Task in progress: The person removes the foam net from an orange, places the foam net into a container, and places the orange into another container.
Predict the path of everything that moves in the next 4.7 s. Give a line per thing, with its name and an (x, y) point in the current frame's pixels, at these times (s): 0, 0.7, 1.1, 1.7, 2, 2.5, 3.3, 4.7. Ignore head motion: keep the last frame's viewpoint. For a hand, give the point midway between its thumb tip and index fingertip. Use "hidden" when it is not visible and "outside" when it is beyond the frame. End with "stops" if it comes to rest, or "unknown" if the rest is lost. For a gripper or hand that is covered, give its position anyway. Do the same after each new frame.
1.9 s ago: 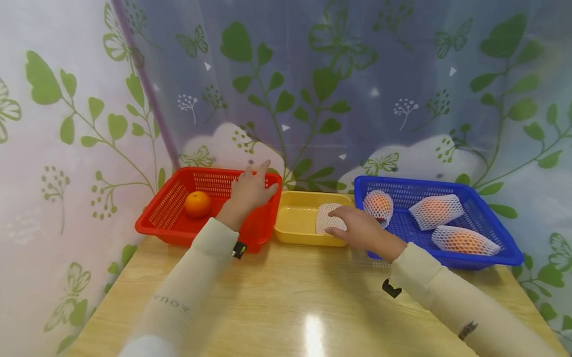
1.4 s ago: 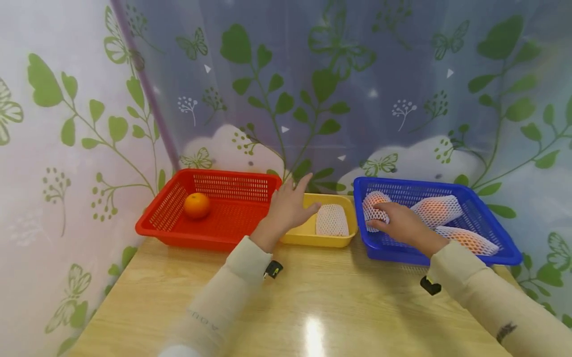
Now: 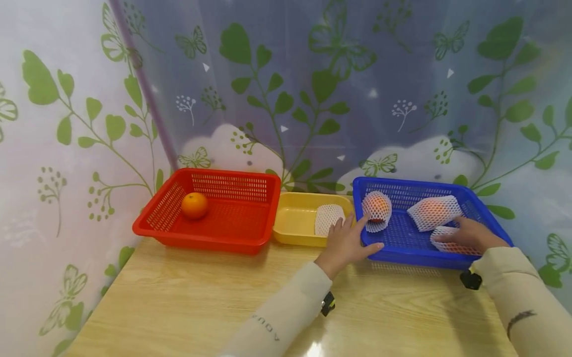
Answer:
orange: (459, 245) (455, 237) (451, 231) (434, 223) (422, 222) (406, 224) (354, 240) (320, 285)
white foam net: (456, 242) (451, 234) (447, 229) (432, 220) (424, 217) (413, 220) (355, 240) (320, 286)

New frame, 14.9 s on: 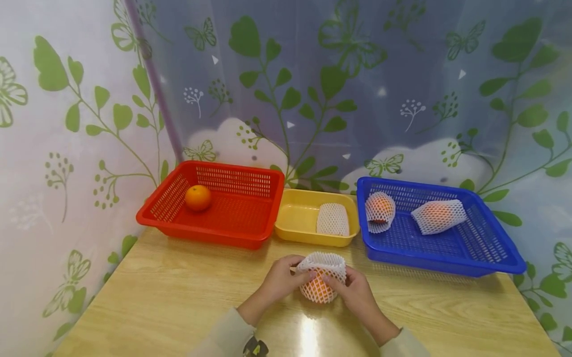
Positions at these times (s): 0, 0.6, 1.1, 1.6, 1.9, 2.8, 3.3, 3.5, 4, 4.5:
white foam net: (321, 277) (322, 277) (322, 279) (321, 280) (321, 278) (322, 276) (325, 272) (325, 272) (321, 267) (322, 265)

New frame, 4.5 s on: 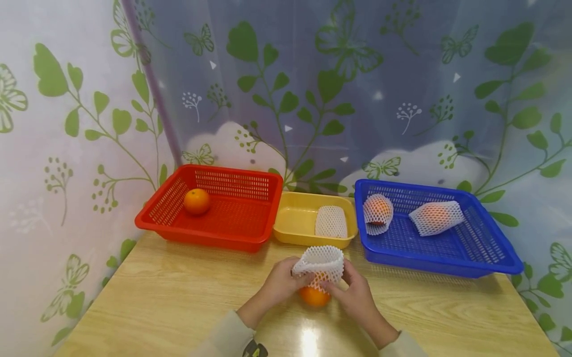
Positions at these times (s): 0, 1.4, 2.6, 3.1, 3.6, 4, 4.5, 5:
white foam net: (320, 267) (329, 230) (312, 209) (316, 214) stops
left hand: (313, 268) (317, 276) (319, 278) (317, 277) (317, 277) (317, 277) (316, 278) (314, 284)
right hand: (324, 264) (336, 235) (323, 207) (323, 210) (324, 210) (322, 210) (320, 212) (304, 212)

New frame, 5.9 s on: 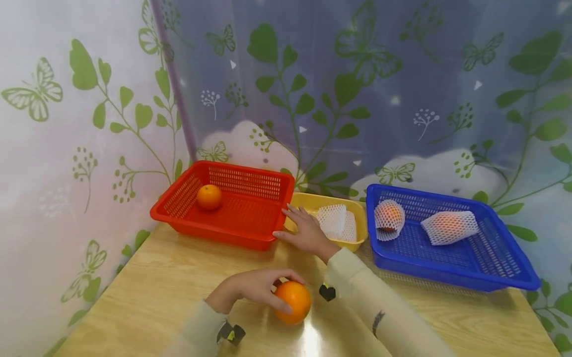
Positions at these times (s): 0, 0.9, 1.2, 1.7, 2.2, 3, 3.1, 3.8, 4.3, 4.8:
orange: (292, 302) (276, 252) (268, 232) (260, 197) (250, 179) (239, 180) (239, 180) (241, 186) (245, 197) (246, 201)
left hand: (297, 290) (280, 245) (278, 226) (267, 193) (260, 175) (247, 177) (247, 176) (247, 181) (253, 189) (255, 184)

